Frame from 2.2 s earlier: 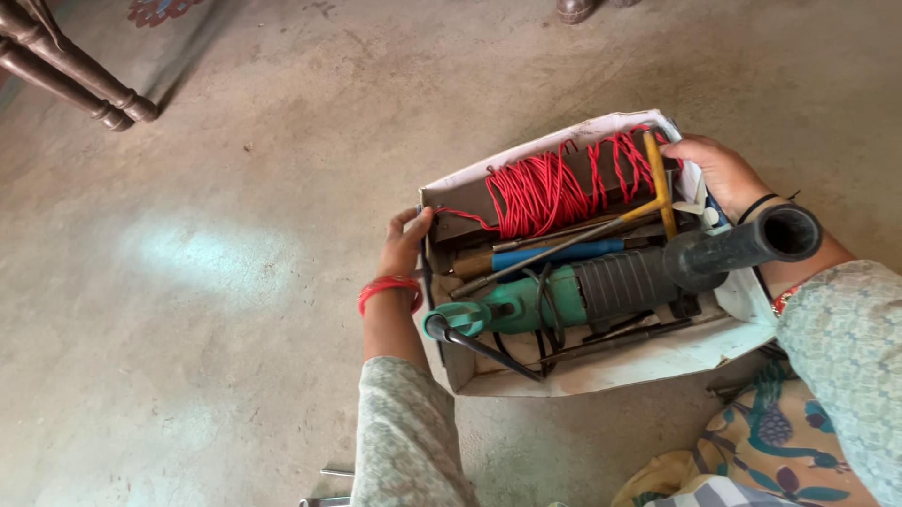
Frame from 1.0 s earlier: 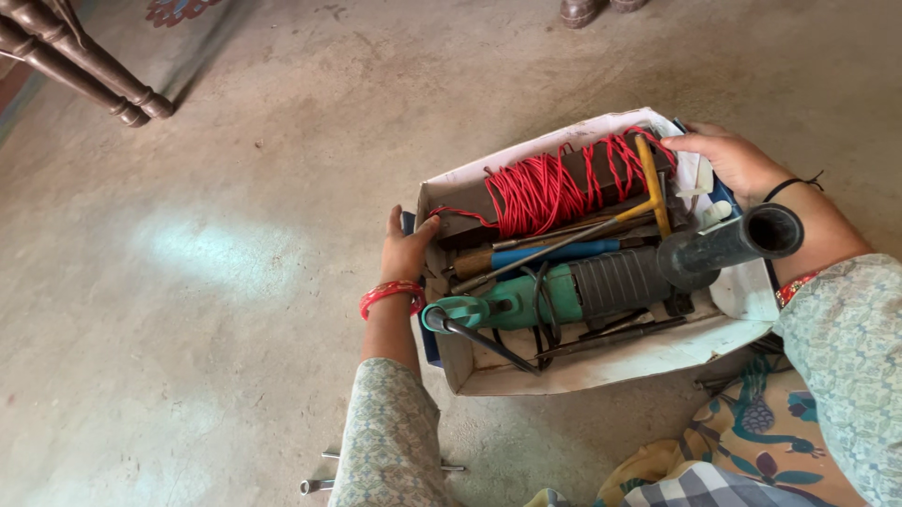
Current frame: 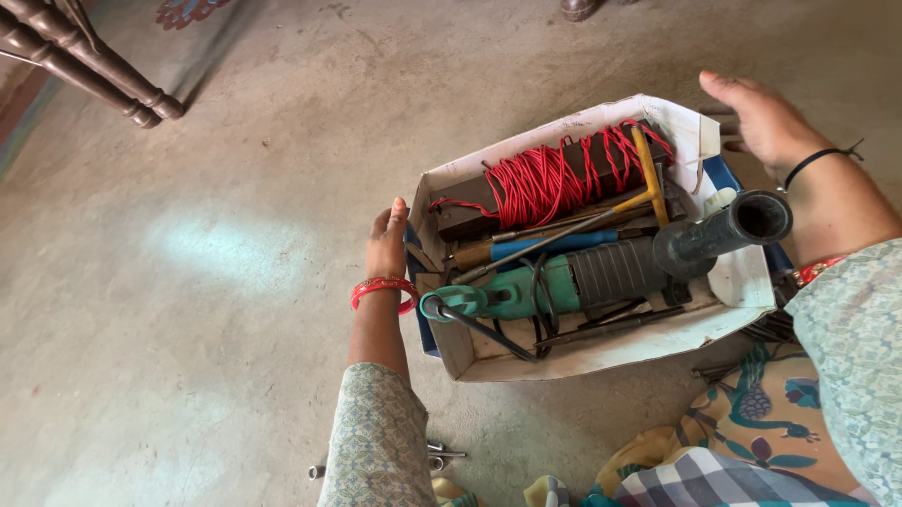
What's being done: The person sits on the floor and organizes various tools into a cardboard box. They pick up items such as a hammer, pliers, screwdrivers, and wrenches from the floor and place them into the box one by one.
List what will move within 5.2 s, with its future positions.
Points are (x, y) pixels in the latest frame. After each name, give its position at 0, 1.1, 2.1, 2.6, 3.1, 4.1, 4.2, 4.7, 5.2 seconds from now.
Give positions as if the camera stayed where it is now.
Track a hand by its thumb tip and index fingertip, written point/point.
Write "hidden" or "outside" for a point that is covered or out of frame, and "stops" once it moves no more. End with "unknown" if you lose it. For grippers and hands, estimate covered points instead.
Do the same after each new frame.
brown block wound with red wire: (543, 184) (543, 184) (525, 173) (552, 210) (552, 211) (559, 219) (563, 220) (555, 213) (555, 213)
left hand: (399, 200)/(394, 210) (520, 141)/(515, 101) (524, 209)/(541, 132) (556, 255)/(569, 169) (587, 246)/(565, 161) (582, 253)/(583, 169) (593, 250)/(589, 170) (611, 148)/(559, 142) (570, 128)/(533, 139)
right hand: (708, 78)/(704, 88) (661, 133)/(653, 135) (654, 128)/(635, 133) (642, 127)/(632, 124) (647, 125)/(640, 122) (645, 138)/(642, 133) (644, 141)/(636, 128) (653, 120)/(678, 100) (695, 62)/(687, 34)

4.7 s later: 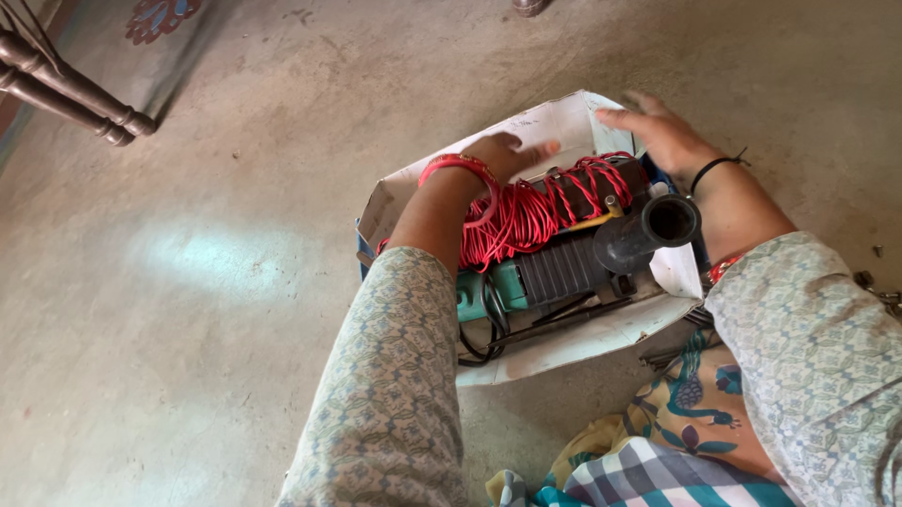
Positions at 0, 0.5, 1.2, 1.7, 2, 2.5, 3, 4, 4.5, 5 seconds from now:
long L-shaped socket wrench: hidden hidden hidden (349, 443) (349, 443) (356, 430) (287, 423) (488, 273) (515, 255) (508, 254)
left hand: (557, 149)/(515, 142) (505, 135)/(479, 145) (303, 362)/(290, 346) (336, 426)/(341, 425) (347, 445)/(351, 432) (350, 434)/(357, 422) (287, 409)/(293, 405) (465, 248)/(472, 253) (506, 253)/(510, 250) (514, 249)/(510, 248)
right hand: (602, 117)/(630, 93) (614, 67)/(612, 36) (330, 401)/(324, 373) (384, 426)/(378, 412) (399, 405)/(396, 388) (388, 423)/(390, 405) (326, 424)/(333, 410) (581, 174)/(575, 151) (546, 219)/(537, 196) (528, 247)/(519, 224)

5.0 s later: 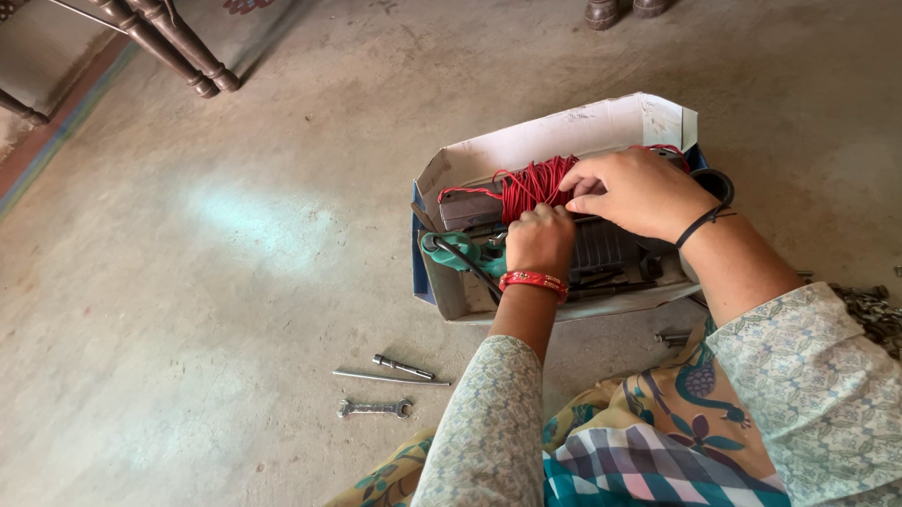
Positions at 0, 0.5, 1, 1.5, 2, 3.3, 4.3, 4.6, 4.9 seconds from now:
thin steel rod: (392, 379) (392, 379) (392, 379) (392, 379) (384, 361) (408, 249) (541, 223) (539, 223) (513, 228)
dark metal socket driver bit: (404, 368) (404, 368) (404, 368) (404, 368) (406, 354) (540, 115) (607, 149) (604, 160) (610, 173)
left hand: (554, 223)/(550, 223) (506, 193)/(501, 193) (334, 316)/(342, 320) (374, 356)/(380, 356) (387, 356)/(387, 349) (384, 253)/(379, 231) (547, 220)/(544, 214) (545, 215)/(543, 212) (594, 209)/(582, 172)
right hand: (574, 205)/(568, 188) (528, 198)/(526, 180) (372, 326)/(360, 305) (418, 366)/(423, 349) (412, 370)/(422, 347) (563, 114)/(561, 116) (617, 148)/(621, 139) (615, 160)/(619, 153) (618, 174)/(621, 159)

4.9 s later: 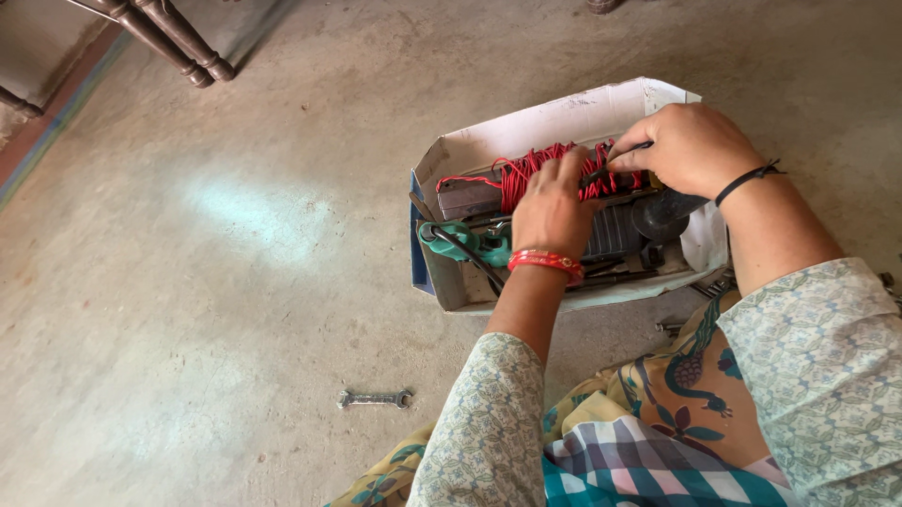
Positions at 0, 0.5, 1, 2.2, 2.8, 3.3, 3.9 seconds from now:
dark metal socket driver bit: (609, 165) (580, 206) (579, 206) (604, 194) stops
small open-ended spanner: (375, 399) (375, 399) (375, 399) hidden (391, 373) (387, 359) (386, 261)
left hand: (592, 202)/(580, 164) (580, 208)/(583, 207) (592, 197)/(589, 196) (382, 266)/(388, 253) (377, 370)/(384, 364) (380, 370)/(384, 357) (388, 269)/(376, 259)
right hand: (617, 166)/(621, 150) (627, 142)/(630, 135) (619, 148)/(622, 140) (428, 275)/(419, 261) (420, 366)/(412, 352) (416, 372)/(414, 345) (427, 244)/(432, 219)

